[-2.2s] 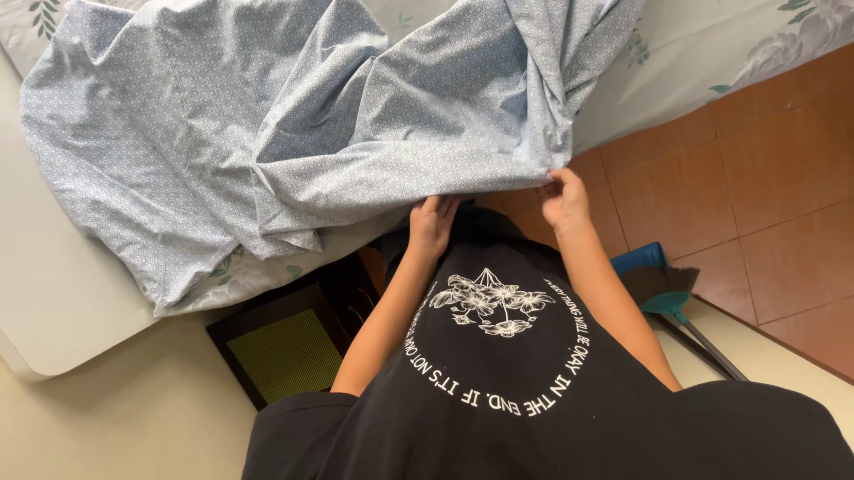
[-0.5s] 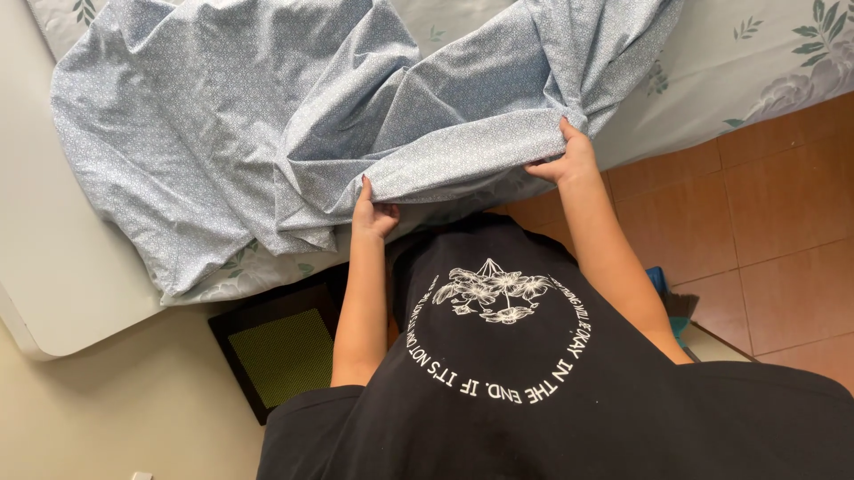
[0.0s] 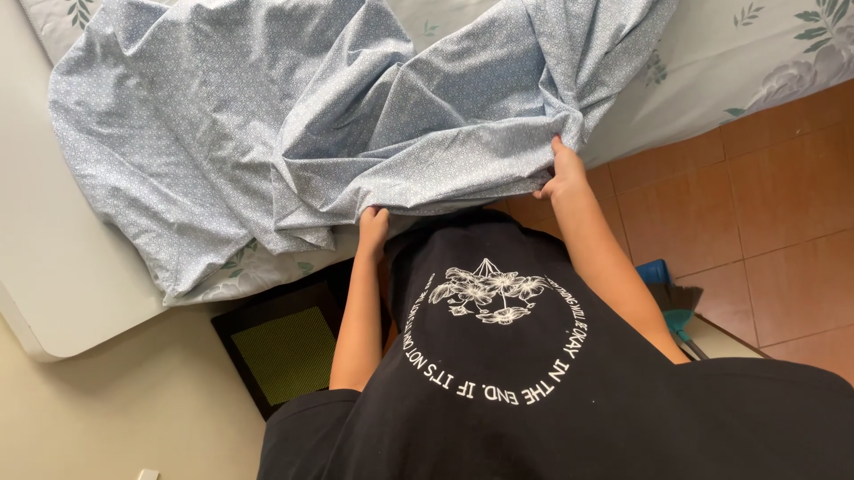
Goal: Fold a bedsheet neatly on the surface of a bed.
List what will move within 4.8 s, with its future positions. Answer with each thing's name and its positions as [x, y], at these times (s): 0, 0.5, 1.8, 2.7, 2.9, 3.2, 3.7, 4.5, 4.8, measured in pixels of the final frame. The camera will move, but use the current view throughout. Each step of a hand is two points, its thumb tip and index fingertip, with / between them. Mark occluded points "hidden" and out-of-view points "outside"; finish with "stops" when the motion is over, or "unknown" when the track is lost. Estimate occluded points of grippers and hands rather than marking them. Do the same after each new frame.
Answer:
light blue patterned bedsheet: [340, 127] [340, 123] [345, 120] [355, 112] [358, 110] [371, 110] [353, 115] [340, 126] [331, 136]
left hand: [386, 210]/[387, 207] [377, 183]/[368, 179] [383, 182]/[373, 172] [365, 163]/[373, 156] [361, 157]/[366, 148] [303, 160]/[313, 143] [307, 186]/[314, 176] [321, 214]/[331, 204] [313, 219]/[323, 208]
right hand: [555, 136]/[547, 144] [538, 152]/[536, 159] [491, 194]/[484, 203] [543, 165]/[528, 154] [578, 144]/[566, 135] [685, 116]/[673, 99] [619, 152]/[609, 146] [630, 141]/[646, 132] [547, 150]/[528, 145]

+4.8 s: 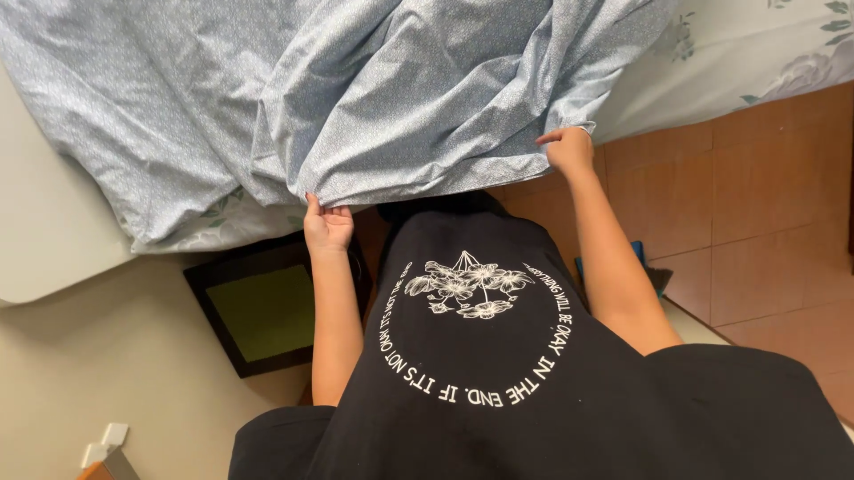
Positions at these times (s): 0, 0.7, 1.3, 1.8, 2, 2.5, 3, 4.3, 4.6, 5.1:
light blue patterned bedsheet: [334, 107] [329, 116] [325, 73] outside [334, 30] [337, 101] [344, 75] [358, 105] [361, 113] [364, 105]
left hand: [307, 194]/[319, 182] [317, 201]/[323, 194] [298, 172]/[305, 170] outside [244, 137]/[260, 148] [270, 160]/[270, 160] [190, 161]/[175, 154] [494, 183]/[498, 183] [481, 186]/[484, 180] [455, 178]/[464, 184]
right hand: [557, 145]/[538, 138] [678, 79]/[657, 50] [593, 93]/[582, 110] outside [634, 56]/[645, 60] [597, 83]/[578, 90] [743, 50]/[721, 19] [569, 159]/[555, 153] [589, 130]/[569, 115] [624, 98]/[607, 72]

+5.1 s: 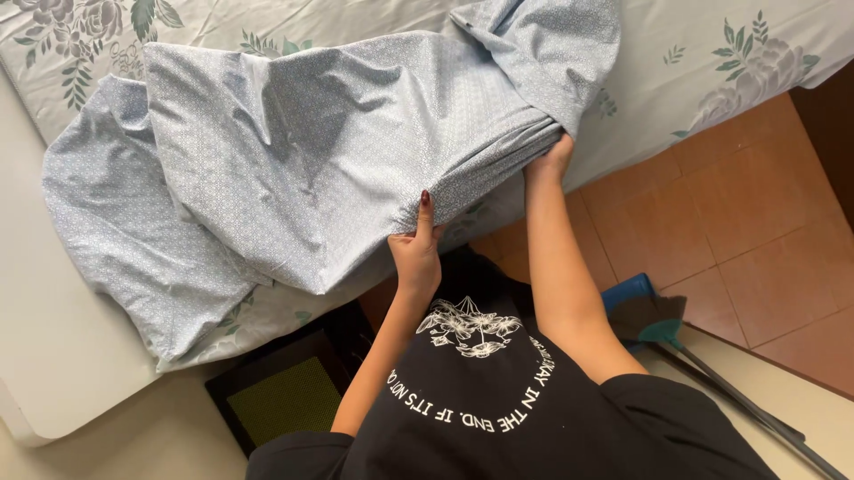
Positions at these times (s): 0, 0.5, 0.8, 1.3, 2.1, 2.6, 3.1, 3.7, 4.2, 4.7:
light blue patterned bedsheet: [340, 160] [373, 162] [354, 175] [318, 165] [275, 119] [321, 162] [319, 178] [319, 174] [327, 176] [317, 172]
left hand: [426, 203]/[435, 208] [416, 190]/[409, 174] [425, 244]/[423, 239] [354, 219]/[356, 213] [136, 111]/[149, 109] [305, 241]/[307, 239] [342, 241]/[343, 252] [370, 237]/[359, 239] [363, 222]/[379, 223] [445, 194]/[454, 194]
right hand: [569, 117]/[548, 99] [644, 140]/[667, 124] [595, 213]/[585, 205] [580, 144]/[567, 142] unknown

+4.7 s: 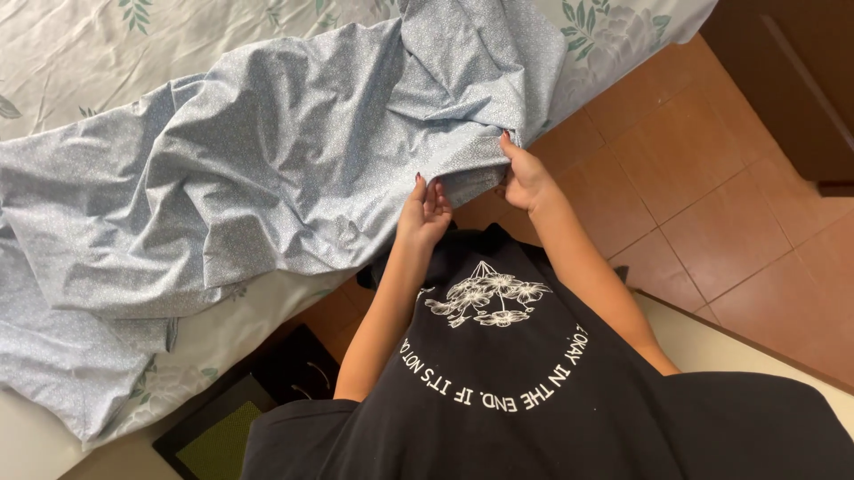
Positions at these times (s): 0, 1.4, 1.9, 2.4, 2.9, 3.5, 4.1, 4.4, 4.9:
light blue patterned bedsheet: [280, 180] [293, 199] [340, 189] [368, 167] [346, 179] [333, 176] [308, 200] stops
left hand: [416, 177]/[426, 176] [407, 250]/[426, 250] [431, 244]/[447, 236] [420, 241]/[424, 240] [396, 273]/[399, 272] [415, 267]/[411, 263] [382, 255]/[382, 258] [382, 267]/[377, 267] [379, 281]/[365, 280]
right hand: [502, 135]/[482, 141] [539, 187]/[514, 184] [549, 203]/[529, 196] [535, 206]/[511, 202] [523, 207]/[498, 206] [557, 202]/[530, 204] [556, 194]/[540, 201] stops

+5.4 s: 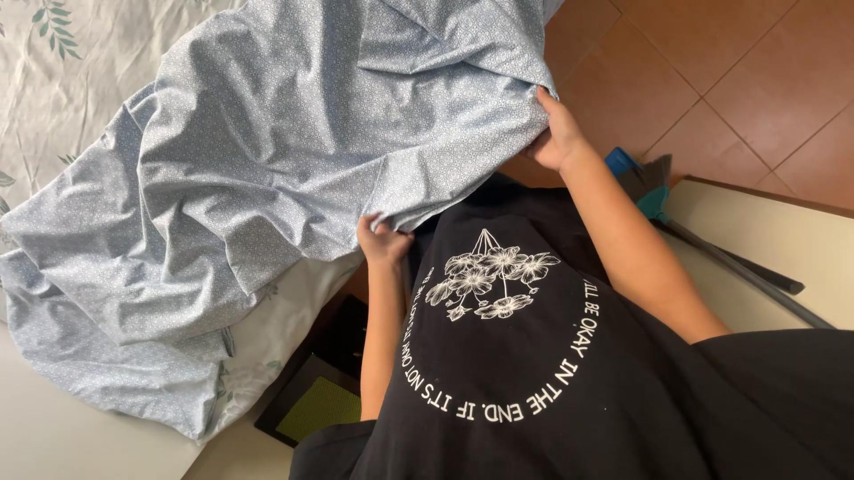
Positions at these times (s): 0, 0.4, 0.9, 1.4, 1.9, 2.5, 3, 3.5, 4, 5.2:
light blue patterned bedsheet: [274, 173] [268, 178] [242, 186] [212, 206] [231, 189] [213, 173] [246, 174] [237, 168] [226, 169] [212, 182]
left hand: [380, 216]/[390, 209] [390, 226]/[395, 224] [307, 253]/[319, 248] [229, 300]/[232, 285] [291, 281]/[297, 273] [282, 297]/[287, 287] [276, 302]/[282, 290] [292, 286]/[299, 275] [299, 280]/[304, 270] [314, 276]/[318, 265]
right hand: [539, 87]/[515, 95] [553, 81]/[531, 91] [506, 61]/[484, 73] [435, 77]/[415, 97] [393, 111]/[396, 99] outside [491, 58]/[493, 64] [376, 99]/[385, 105] [401, 67]/[408, 50] [319, 95]/[318, 80]

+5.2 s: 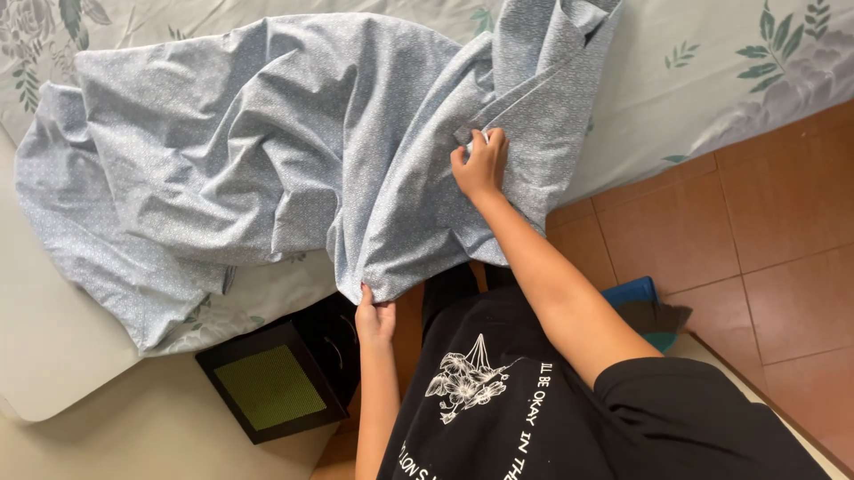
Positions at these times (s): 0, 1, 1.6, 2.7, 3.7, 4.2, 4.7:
light blue patterned bedsheet: [327, 167] [338, 197] [348, 194] [358, 201] [339, 214] [309, 229] [307, 237]
left hand: [362, 286]/[367, 275] [275, 253]/[286, 241] [324, 248]/[328, 242] [323, 232]/[277, 250] [390, 189]/[402, 201] [498, 209]/[503, 189] [532, 241]/[539, 197]
right hand: [465, 145]/[471, 133] outside/[837, 144] [736, 200]/[721, 187] [729, 203]/[739, 193] [659, 214]/[677, 185] [566, 216]/[576, 200] [549, 228]/[551, 208]

